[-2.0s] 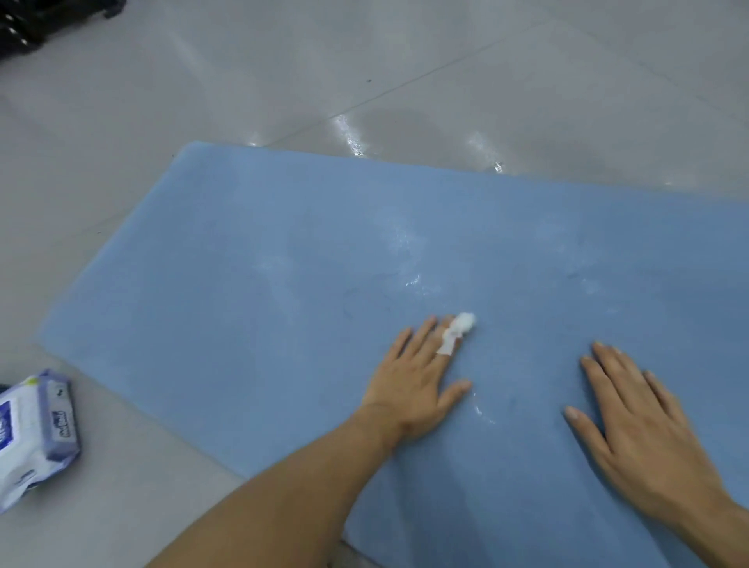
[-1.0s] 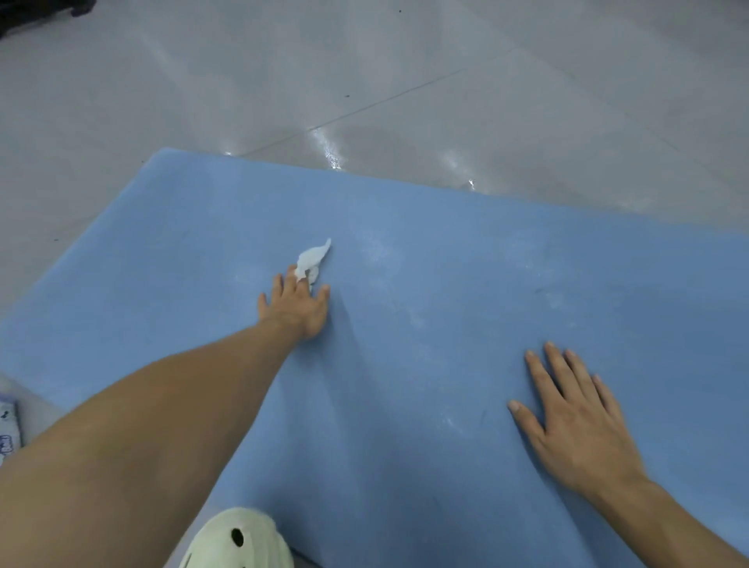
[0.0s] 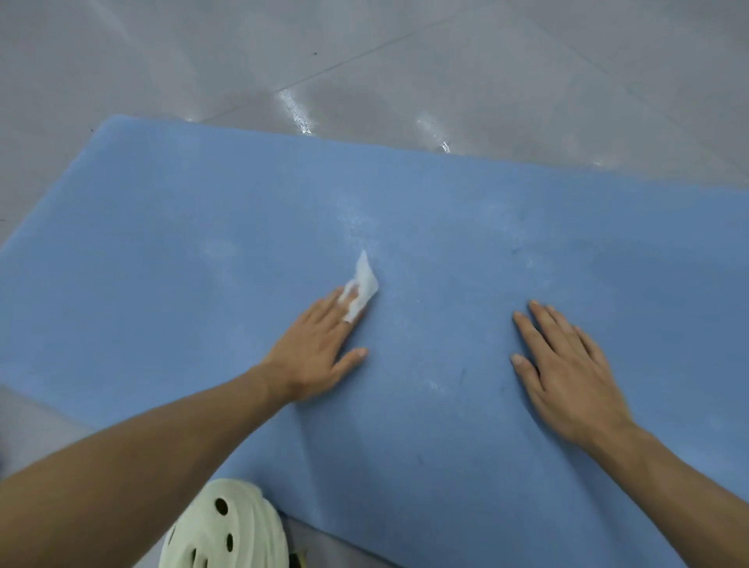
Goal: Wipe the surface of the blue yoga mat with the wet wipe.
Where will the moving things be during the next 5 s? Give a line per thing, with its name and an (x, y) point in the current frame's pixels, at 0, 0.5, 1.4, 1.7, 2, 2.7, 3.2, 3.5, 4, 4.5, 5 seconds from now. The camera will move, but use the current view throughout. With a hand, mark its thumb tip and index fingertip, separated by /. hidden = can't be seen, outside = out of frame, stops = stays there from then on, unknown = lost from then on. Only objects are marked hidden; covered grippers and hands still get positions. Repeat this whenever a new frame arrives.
white wet wipe: (360, 287) (462, 369) (556, 358) (614, 382) (657, 344) (731, 423) (719, 410) (746, 376) outside outside outside
left hand: (365, 347)/(359, 295) (429, 402)/(445, 357) (553, 440)/(558, 381) (607, 459)/(610, 394) (687, 424)/(673, 354) (608, 372)/(607, 317) (574, 370)/(595, 317) (589, 366)/(583, 318) (688, 400)/(662, 340) (698, 410)/(666, 336) (704, 412)/(669, 339)
right hand: (521, 355)/(524, 318) (559, 339)/(574, 305) (633, 388)/(639, 347) (704, 440)/(701, 402) outside (641, 447)/(671, 400) (658, 409)/(722, 416) (691, 381)/outside outside (742, 401)/outside (740, 441)/outside

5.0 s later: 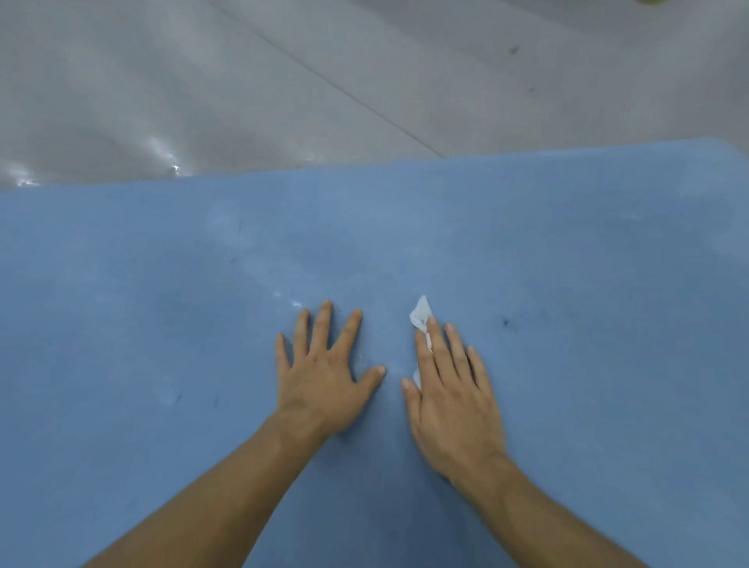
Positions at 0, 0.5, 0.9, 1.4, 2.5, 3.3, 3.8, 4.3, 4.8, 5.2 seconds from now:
white wet wipe: (424, 326) (604, 321) (479, 367) (565, 388) (526, 440) (502, 477) (611, 463) (488, 425) (367, 395) (456, 298)
left hand: (382, 362)/(354, 306) (401, 353)/(393, 303) (388, 362)/(387, 315) (386, 362)/(384, 318) (427, 381)/(433, 338) (426, 388)/(430, 342) (400, 371)/(396, 325) (363, 366)/(352, 317) (294, 377)/(280, 329) (279, 384)/(267, 334)
right hand: (413, 377)/(428, 329) (571, 368)/(601, 339) (482, 409)/(495, 364) (548, 432)/(574, 384) (545, 495)/(552, 433) (518, 540)/(519, 466) (614, 523)/(620, 463) (499, 464)/(512, 410) (359, 483)/(360, 418) (453, 337)/(474, 299)

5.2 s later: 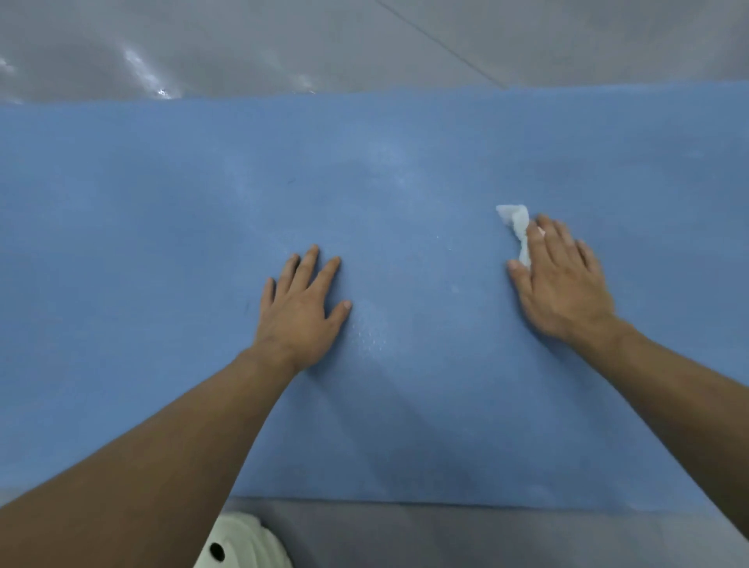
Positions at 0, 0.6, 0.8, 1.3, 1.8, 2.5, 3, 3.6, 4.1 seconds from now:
white wet wipe: (518, 228) (465, 201) (551, 195) (396, 186) (493, 166) (605, 184) (505, 164) (627, 138) (524, 107)
left hand: (344, 298)/(332, 253) (348, 290)/(335, 251) (350, 289)/(335, 249) (351, 288)/(335, 247) (353, 289)/(337, 247) (387, 265)/(371, 227) (453, 220)/(440, 185) (453, 227)/(440, 191) (452, 230)/(440, 190)
right hand: (515, 264)/(533, 232) (462, 252)/(470, 216) (546, 226)/(575, 214) (369, 230)/(372, 193) (474, 190)/(507, 173) (606, 208)/(646, 202) (497, 202)/(509, 170) (600, 159)/(627, 141) (510, 134)/(518, 113)

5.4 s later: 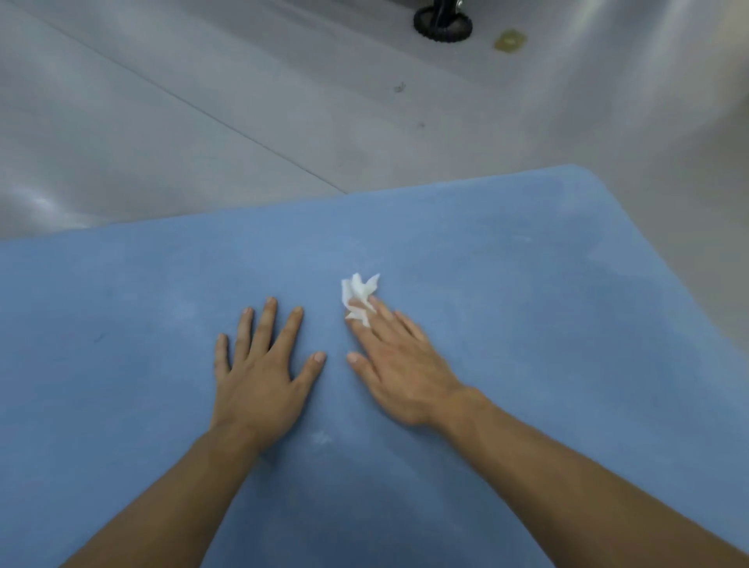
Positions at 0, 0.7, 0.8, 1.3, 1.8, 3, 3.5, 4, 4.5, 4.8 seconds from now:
white wet wipe: (359, 295) (243, 407) (209, 470) (376, 311) (257, 482) (277, 385) (32, 395) (215, 333) (86, 354) (212, 302)
left hand: (318, 352)/(296, 304) (192, 437)/(180, 378) (176, 433)/(156, 386) (176, 442)/(155, 397) (238, 448)/(242, 395) (286, 436)/(290, 371) (49, 404)/(1, 382) (283, 383)/(291, 346) (130, 377)/(109, 338) (234, 338)/(228, 295)
right hand: (355, 351)/(355, 308) (252, 503)/(249, 437) outside/(222, 501) (348, 366)/(373, 323) (305, 510)/(285, 497) (335, 404)/(345, 359) (320, 371)/(338, 317) (305, 352)/(332, 295) (308, 354)/(337, 294) (324, 341)/(344, 294)

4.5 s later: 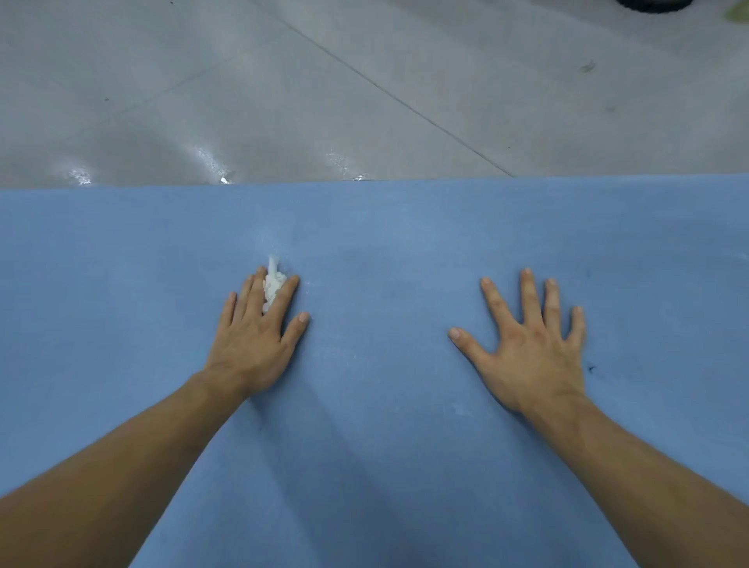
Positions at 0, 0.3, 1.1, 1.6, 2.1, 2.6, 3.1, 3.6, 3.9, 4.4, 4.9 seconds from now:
white wet wipe: (273, 285) (375, 261) (301, 213) (392, 189) (411, 192) (251, 206) (440, 242) (241, 208) (398, 249) (200, 282) (463, 352)
left hand: (301, 312)/(287, 277) (391, 297)/(384, 258) (323, 239)/(310, 213) (405, 218)/(399, 191) (420, 219)/(413, 192) (280, 231)/(266, 212) (440, 277)/(444, 244) (270, 230)/(257, 215) (405, 292)/(401, 253) (234, 308)/(218, 283) (471, 416)/(460, 356)
right hand: (456, 328)/(490, 277) (472, 320)/(496, 278) (481, 318)/(504, 279) (483, 319)/(506, 279) (482, 319)/(506, 279) (481, 317)/(504, 278) (482, 316)/(506, 279) (484, 320)/(508, 281) (482, 318)/(506, 279) (483, 327)/(505, 285) (502, 397)/(520, 345)

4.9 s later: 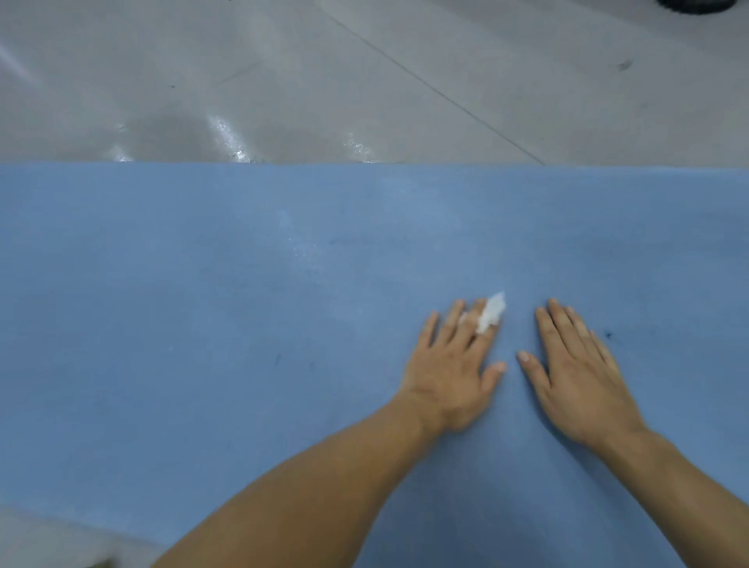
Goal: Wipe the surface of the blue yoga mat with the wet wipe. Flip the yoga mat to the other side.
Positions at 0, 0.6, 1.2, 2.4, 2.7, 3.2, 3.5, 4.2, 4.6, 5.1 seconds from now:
white wet wipe: (491, 313) (273, 291) (388, 348) (497, 228) (590, 277) (362, 293) (172, 331) (178, 437) (191, 427) (199, 429)
left hand: (497, 365)/(488, 318) (301, 329)/(283, 297) (394, 406)/(393, 356) (522, 268)/(498, 235) (595, 331)/(585, 283) (364, 338)/(367, 296) (199, 362)/(190, 332) (168, 522)/(182, 436) (176, 556)/(198, 426) (162, 525)/(194, 435)
right hand: (525, 352)/(543, 312) (534, 366)/(548, 326) (539, 370)/(556, 333) (623, 391)/(649, 357) (630, 392)/(646, 354) (465, 373)/(479, 332) (341, 405)/(354, 363) (255, 535)/(258, 453) (271, 515)/(278, 434) (223, 556)/(248, 447)

